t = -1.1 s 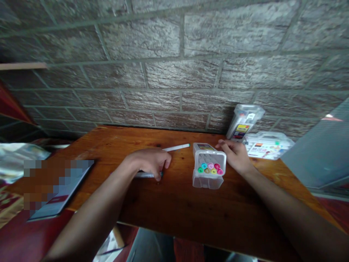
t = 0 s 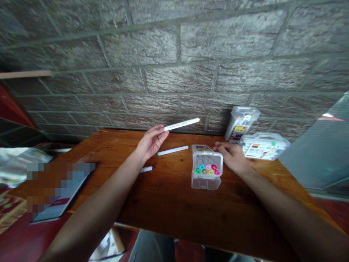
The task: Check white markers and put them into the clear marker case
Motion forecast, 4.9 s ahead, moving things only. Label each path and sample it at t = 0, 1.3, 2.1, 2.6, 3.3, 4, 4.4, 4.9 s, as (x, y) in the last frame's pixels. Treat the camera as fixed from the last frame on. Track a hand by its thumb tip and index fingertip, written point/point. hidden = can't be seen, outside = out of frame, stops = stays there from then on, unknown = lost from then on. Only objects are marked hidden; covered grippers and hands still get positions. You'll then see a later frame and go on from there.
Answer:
white marker with pale ends: (181, 124) (172, 143) (174, 148) (174, 148) (174, 148) (174, 148) (174, 148) hidden
white marker with green ends: (173, 151) (173, 151) (175, 152) (177, 152) (181, 133) (191, 141) (190, 141) (207, 139)
left hand: (164, 129)/(161, 126) (165, 141)/(161, 140) (166, 156)/(165, 153) (167, 154)/(166, 156) (173, 141)/(173, 143) (182, 147)/(182, 146) (180, 139)/(180, 138) (185, 140)/(192, 136)
right hand: (215, 142)/(213, 151) (215, 143)/(213, 152) (215, 145)/(212, 152) (214, 145)/(212, 153) (215, 141)/(213, 149) (228, 136)/(218, 139) (205, 139)/(205, 124) (229, 139)/(225, 137)

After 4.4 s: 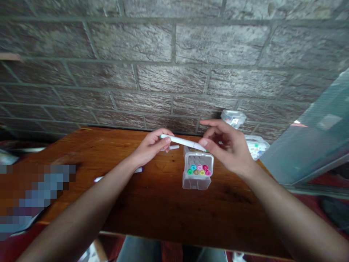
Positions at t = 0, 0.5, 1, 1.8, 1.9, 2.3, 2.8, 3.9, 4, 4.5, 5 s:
white marker with green ends: (183, 142) (200, 141) (195, 143) (197, 145) (196, 145) (197, 145) (197, 148) stops
left hand: (172, 140)/(172, 138) (178, 141)/(185, 137) (183, 144)/(182, 138) (179, 143)/(181, 140) (179, 144)/(181, 141) (179, 146)/(181, 141) (186, 148)/(182, 147) (182, 146)/(181, 146) stops
right hand: (198, 140)/(197, 125) (220, 140)/(216, 139) (213, 148)/(212, 141) (215, 145)/(213, 144) (216, 144)/(212, 141) (215, 146)/(212, 141) (210, 150)/(212, 146) stops

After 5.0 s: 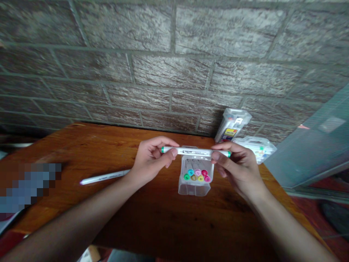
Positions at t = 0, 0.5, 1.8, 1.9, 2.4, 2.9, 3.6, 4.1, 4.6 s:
white marker with green ends: (196, 152) (196, 152) (196, 153) (196, 153) (197, 150) (196, 148) (195, 144) stops
left hand: (180, 151)/(178, 148) (180, 151)/(178, 150) (181, 152)/(182, 149) (182, 152)/(182, 149) (181, 148)/(184, 144) (175, 145)/(179, 141) (169, 140)/(177, 135) (166, 137)/(176, 133) (166, 137)/(176, 133)
right hand: (212, 154)/(212, 149) (212, 153)/(210, 149) (211, 154)/(211, 149) (211, 155)/(211, 150) (214, 151)/(212, 146) (217, 147)/(213, 144) (223, 143)/(218, 144) (223, 143)/(216, 141) (224, 144)/(215, 140)

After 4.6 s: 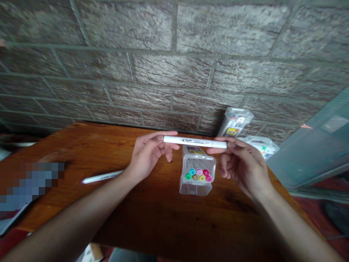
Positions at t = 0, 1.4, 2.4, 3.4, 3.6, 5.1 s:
white marker with green ends: (195, 142) (198, 151) (198, 151) (198, 150) (198, 150) (198, 153)
left hand: (167, 136)/(177, 132) (183, 150)/(180, 148) (182, 151)/(181, 148) (176, 147)/(180, 142) (177, 147)/(180, 142) (184, 152)/(180, 149)
right hand: (226, 143)/(217, 139) (212, 153)/(216, 150) (213, 153)/(216, 150) (219, 151)/(215, 149) (218, 152)/(216, 146) (211, 154)/(215, 152)

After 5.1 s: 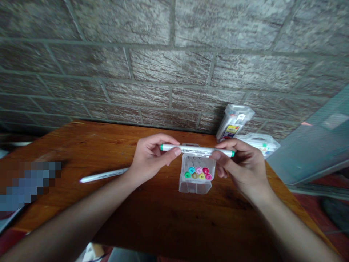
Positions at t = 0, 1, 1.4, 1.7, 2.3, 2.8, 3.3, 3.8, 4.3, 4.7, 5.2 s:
white marker with green ends: (197, 151) (198, 145) (197, 141) (196, 139) (196, 140) (197, 144) (198, 148) (198, 149) (198, 147) (197, 144) (197, 142)
left hand: (183, 150)/(179, 147) (175, 144)/(175, 140) (171, 138)/(175, 134) (168, 136)/(174, 130) (165, 136)/(174, 130) (176, 145)/(179, 138) (182, 149)/(180, 146) (182, 150)/(181, 147) (180, 147)/(180, 142) (173, 143)/(177, 137) (169, 138)/(176, 131)
right hand: (211, 153)/(215, 150) (216, 147)/(218, 144) (225, 140)/(219, 138) (228, 140)/(220, 137) (230, 139)/(221, 137) (216, 150)/(219, 144) (213, 151)/(217, 146) (210, 153)/(216, 149) (216, 148)/(217, 144) (221, 145)/(217, 140) (227, 141)/(218, 136)

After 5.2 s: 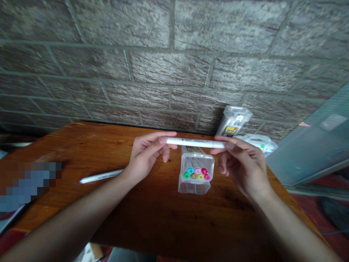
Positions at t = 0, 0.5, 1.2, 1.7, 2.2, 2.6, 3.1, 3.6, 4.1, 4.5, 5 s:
white marker with green ends: (196, 143) (195, 142) (196, 141) (196, 141) (196, 141) (195, 145) (195, 149) stops
left hand: (168, 139)/(175, 132) (167, 138)/(175, 132) (165, 136)/(175, 130) (165, 135)/(175, 130) (168, 136)/(175, 131) (178, 146)/(178, 141) (181, 149)/(177, 146) stops
right hand: (225, 142)/(216, 137) (226, 142)/(217, 137) (229, 141)/(218, 136) (230, 142)/(218, 135) (223, 143)/(217, 134) (214, 148)/(215, 142) (211, 149)/(214, 146) (210, 152)/(214, 147) stops

